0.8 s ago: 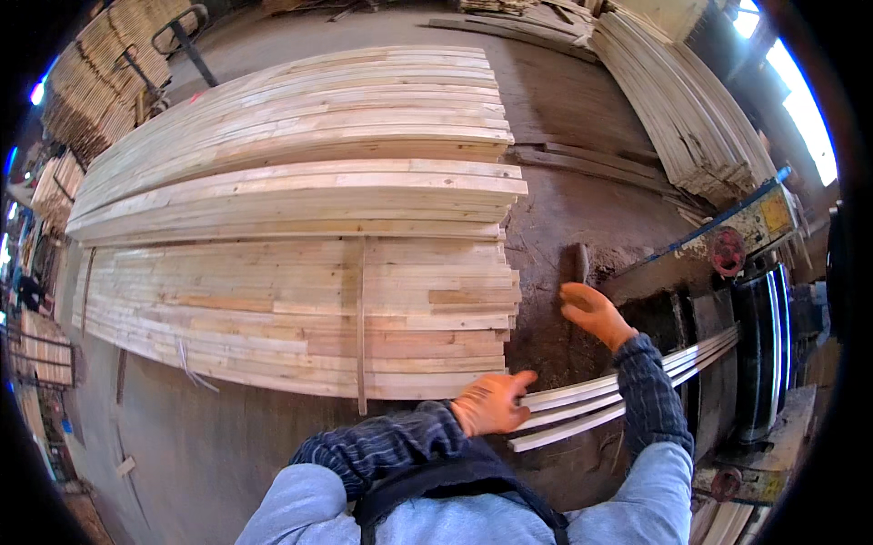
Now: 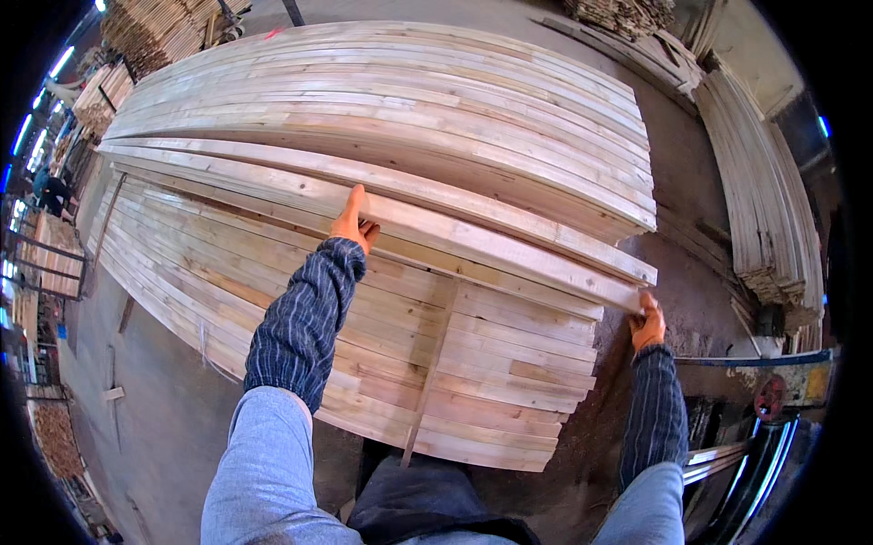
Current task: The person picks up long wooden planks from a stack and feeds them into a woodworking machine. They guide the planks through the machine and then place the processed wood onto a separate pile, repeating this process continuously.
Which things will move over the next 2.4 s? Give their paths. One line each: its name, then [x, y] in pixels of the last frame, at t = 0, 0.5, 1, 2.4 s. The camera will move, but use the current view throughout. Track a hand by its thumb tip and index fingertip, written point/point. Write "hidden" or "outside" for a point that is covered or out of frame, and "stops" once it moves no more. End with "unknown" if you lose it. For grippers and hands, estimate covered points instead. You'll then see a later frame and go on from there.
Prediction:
bunch of long wooden planks: [368, 208] [247, 308] [239, 366] [636, 537]
left hand: [363, 198]/[363, 201] [412, 374]/[409, 361] [436, 489]/[442, 476] [528, 510]/[559, 484]
right hand: [645, 297]/[644, 295] [451, 349]/[449, 328] [430, 461]/[432, 428] [565, 504]/[573, 473]

